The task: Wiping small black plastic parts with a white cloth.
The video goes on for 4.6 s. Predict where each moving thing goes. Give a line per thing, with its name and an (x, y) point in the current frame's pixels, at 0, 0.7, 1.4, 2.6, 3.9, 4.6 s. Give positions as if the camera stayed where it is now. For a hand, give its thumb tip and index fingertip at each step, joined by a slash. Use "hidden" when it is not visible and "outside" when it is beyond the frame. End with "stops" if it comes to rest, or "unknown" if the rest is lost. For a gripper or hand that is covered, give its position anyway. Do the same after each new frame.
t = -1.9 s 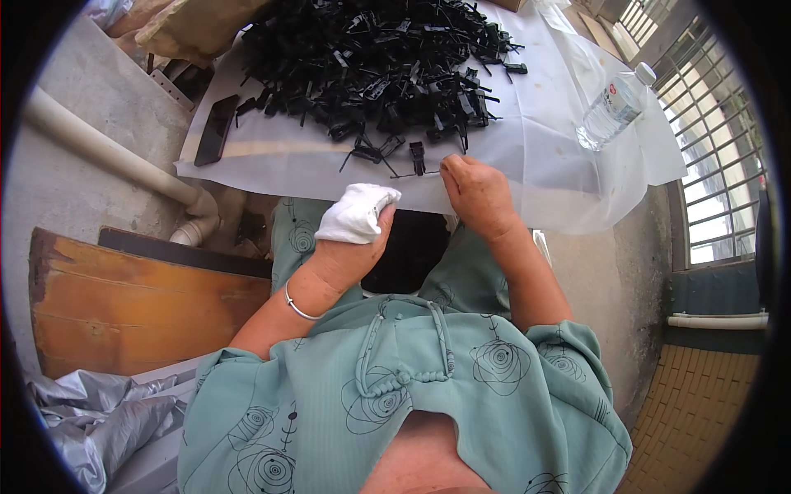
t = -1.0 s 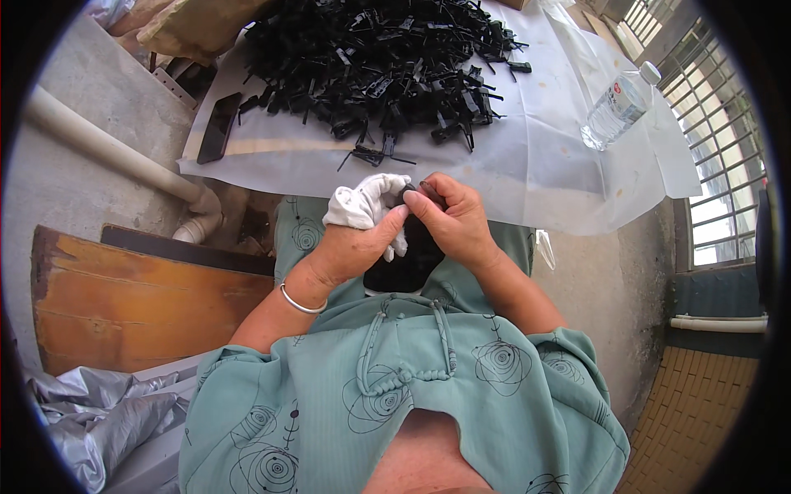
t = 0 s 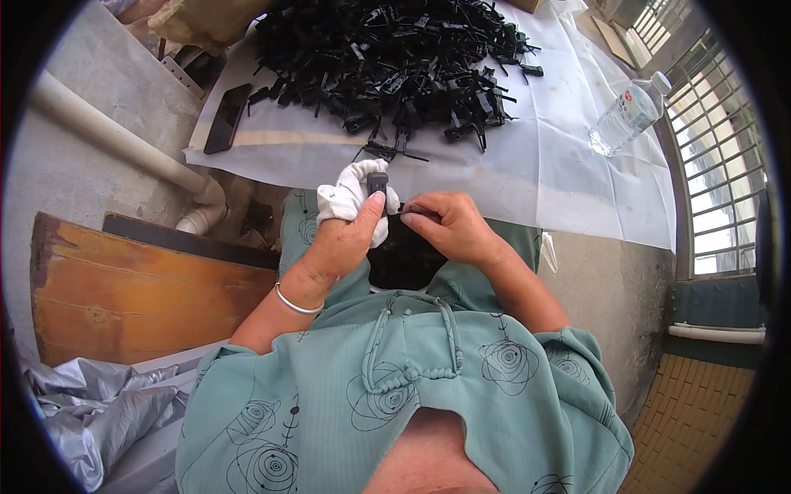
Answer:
white cloth: (349, 198) (368, 214) (359, 203) (343, 194) (333, 183) (344, 198)
small black plastic part: (377, 184) (391, 204) hidden hidden hidden hidden
small black plastic part: (402, 141) (402, 141) (385, 182) (365, 181) hidden hidden
small black plastic part: (379, 151) (379, 151) (379, 151) (379, 151) (382, 179) (382, 187)
left hand: (381, 196)/(386, 172) (394, 218)/(399, 194) (371, 182)/(384, 178) (375, 189)/(378, 164) (358, 177)/(368, 155) (383, 202)/(385, 179)
right hand: (407, 217)/(406, 209) (396, 212)/(403, 221) (409, 211)/(413, 204) (406, 214)/(405, 205) (397, 185)/(398, 166) (392, 185)/(410, 194)

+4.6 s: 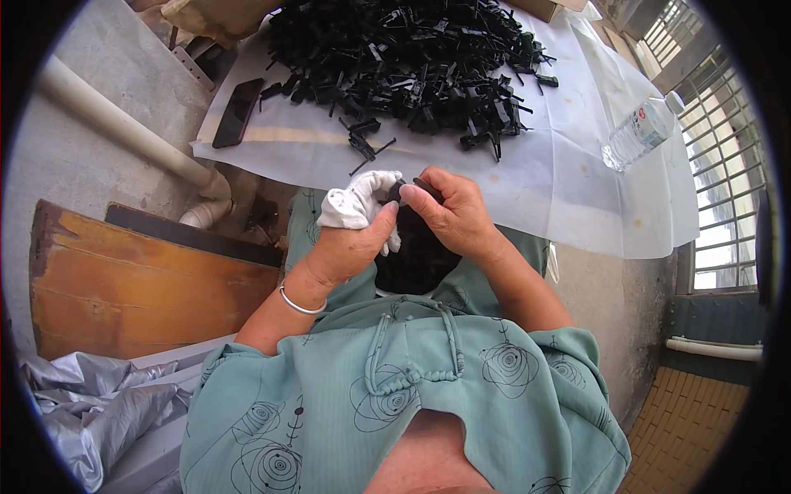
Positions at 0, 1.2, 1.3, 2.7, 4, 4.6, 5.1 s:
white cloth: (356, 201) (359, 204) (361, 206) (335, 189) (344, 189) (321, 190) (348, 180)
small black plastic part: (362, 146) (362, 146) (362, 146) (370, 176) (364, 182) hidden hidden
small black plastic part: (366, 126) (366, 126) (366, 126) (366, 126) (366, 126) (361, 147) (394, 166)
left hand: (395, 207)/(398, 184) (387, 209)/(391, 187) (388, 209)/(392, 187) (376, 190)/(378, 168) (371, 195)/(379, 173) (362, 188)/(355, 169) (384, 177)/(385, 162)
right hand: (406, 191)/(423, 201) (393, 203)/(401, 208) (391, 203)/(398, 210) (382, 174)/(396, 188) (383, 187)/(390, 197) (395, 154)/(397, 143) (388, 172)/(403, 174)

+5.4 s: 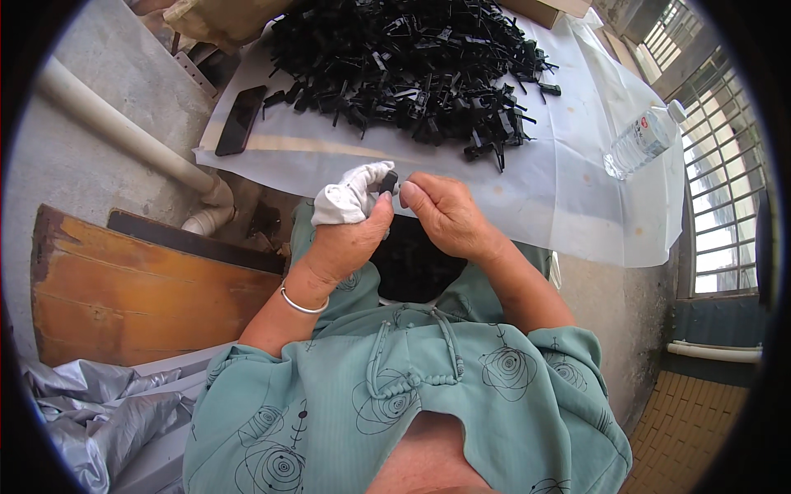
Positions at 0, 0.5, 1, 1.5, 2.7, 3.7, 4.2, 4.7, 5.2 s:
white cloth: (350, 195) (357, 196) (350, 187) (364, 196) (364, 197) (358, 232) (358, 244) (352, 228) (360, 230)
small black plastic part: hidden hidden hidden hidden (404, 197) (400, 221) (398, 227) (380, 220) (384, 229)
left hand: (391, 199)/(390, 175) (395, 194)/(390, 167) (381, 187)/(391, 160) (394, 207)/(406, 187) (381, 187)/(394, 179) (395, 240)/(399, 220) (393, 243)/(392, 221) (388, 231)/(387, 207) (390, 240)/(399, 222)
right hand: (401, 185)/(411, 199) (399, 184)/(400, 198) (418, 205)/(419, 198) (408, 202)/(414, 209) (423, 200)/(413, 173) (394, 238)/(405, 229) (398, 231)/(409, 248) (410, 247)/(409, 238) (399, 233)/(406, 241)

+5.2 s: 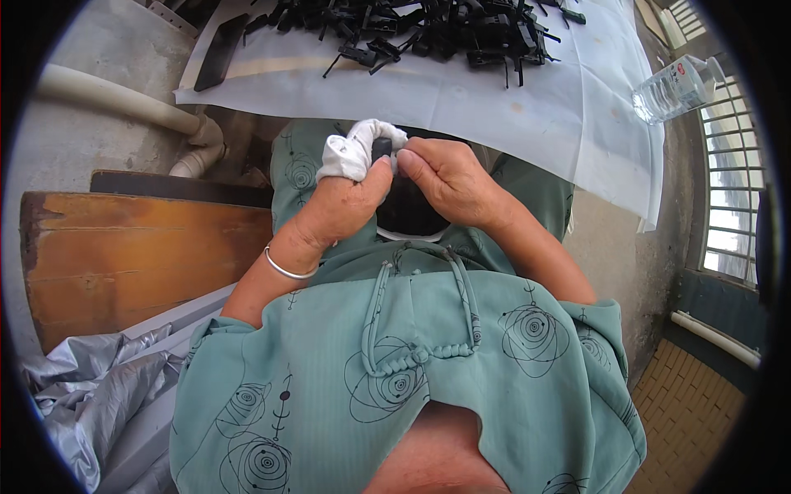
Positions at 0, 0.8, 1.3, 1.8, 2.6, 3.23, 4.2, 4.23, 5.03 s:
white cloth: (353, 151) (317, 156) (326, 168) (341, 173) (378, 99) (369, 95) (354, 136) (354, 137) (346, 83)
small black plastic part: (382, 149) hidden hidden hidden (431, 92) (410, 91) (385, 123) (387, 127) hidden
small black plastic part: (384, 49) (384, 49) (384, 49) (384, 49) (384, 49) (384, 49) (384, 49) (384, 49) (384, 70)
left hand: (389, 162)/(400, 142) (349, 165)/(354, 149) (356, 178)/(358, 170) (368, 180)/(371, 168) (433, 107)/(431, 80) (425, 104)/(416, 76) (395, 132)/(395, 107) (395, 133)/(394, 106) (393, 76)/(377, 58)
right hand: (400, 154)/(409, 163) (398, 200)/(392, 195) (399, 201)/(390, 191) (401, 192)/(406, 188) (451, 104)/(443, 116) (441, 110)/(438, 108) (396, 120)/(406, 133) (398, 120)/(408, 132) (415, 95)/(401, 87)

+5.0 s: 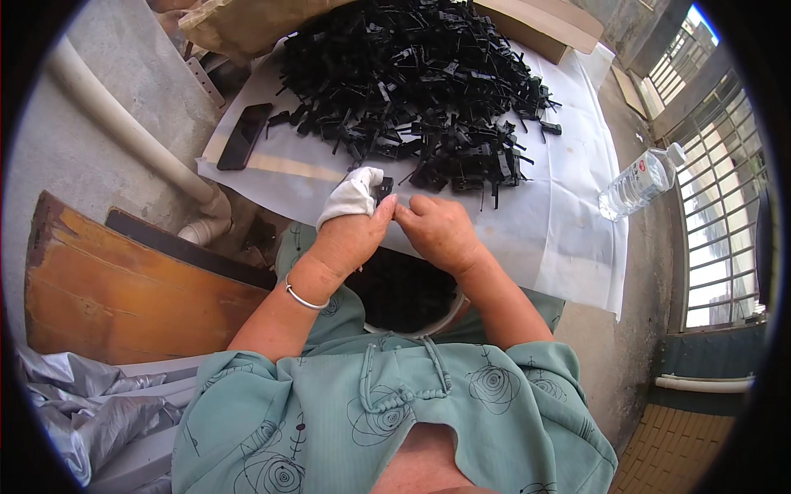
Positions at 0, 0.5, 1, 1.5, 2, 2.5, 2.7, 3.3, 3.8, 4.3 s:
white cloth: (351, 196) (363, 218) (358, 228) (353, 219) (354, 230) (324, 235) (312, 227) (387, 220) (388, 231) (383, 211)
small black plastic part: (383, 189) (408, 208) (389, 222) (379, 215) (377, 222) hidden hidden hidden hidden hidden
small black plastic part: (364, 175) (364, 175) (364, 175) (364, 175) (364, 175) (360, 181) (359, 211) (437, 213) (425, 224) (411, 209)
left hand: (390, 195)/(378, 176) (405, 230)/(409, 206) (392, 232)/(392, 205) (382, 226)/(388, 199) (380, 232)/(385, 214) (355, 237)/(358, 227) (331, 209)/(346, 210) (425, 228)/(431, 209) (419, 232)/(425, 209) (411, 216)/(418, 193)
right hand: (407, 212)/(396, 205) (399, 211)/(416, 207) (395, 216)/(397, 233) (397, 229)/(401, 224) (380, 227)/(384, 241) (369, 195)/(380, 181) (380, 216)/(374, 195) (430, 209)/(441, 214) (424, 219)/(424, 234) (431, 228)/(433, 219)

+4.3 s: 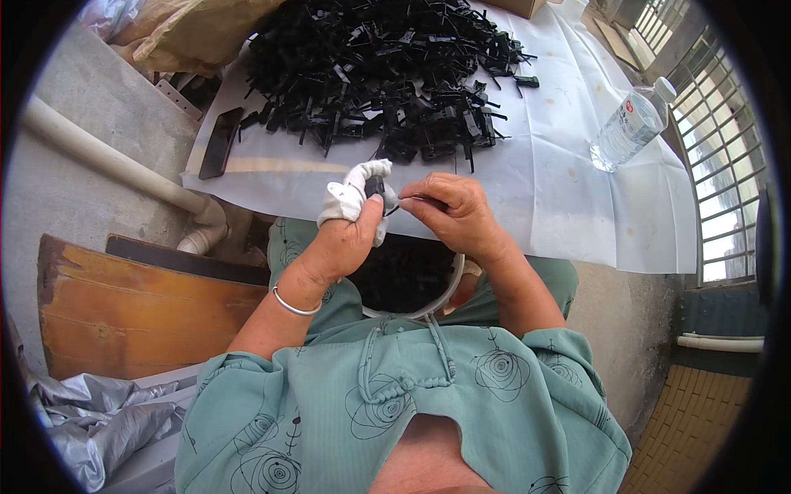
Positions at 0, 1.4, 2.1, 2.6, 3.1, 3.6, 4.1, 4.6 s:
white cloth: (351, 195) (337, 198) (353, 193) (346, 203) (339, 194) (338, 191) (340, 195) (329, 193)
small black plastic part: hidden (389, 201) (393, 182) (380, 192) (380, 188) (382, 189) (381, 188) (362, 180)
left hand: (379, 195)/(386, 171) (371, 205)/(379, 180) (382, 188)/(388, 168) (381, 200)/(383, 173) (382, 199)/(382, 173) (384, 199)/(385, 175) (381, 200)/(382, 177) (369, 194)/(369, 166)
right hand: (403, 204)/(405, 194) (401, 210)/(399, 189) (390, 183)/(395, 178) (387, 191)/(398, 206) (389, 192)/(398, 203) (389, 192)/(403, 202) (390, 192)/(396, 207) (392, 196)/(395, 199)

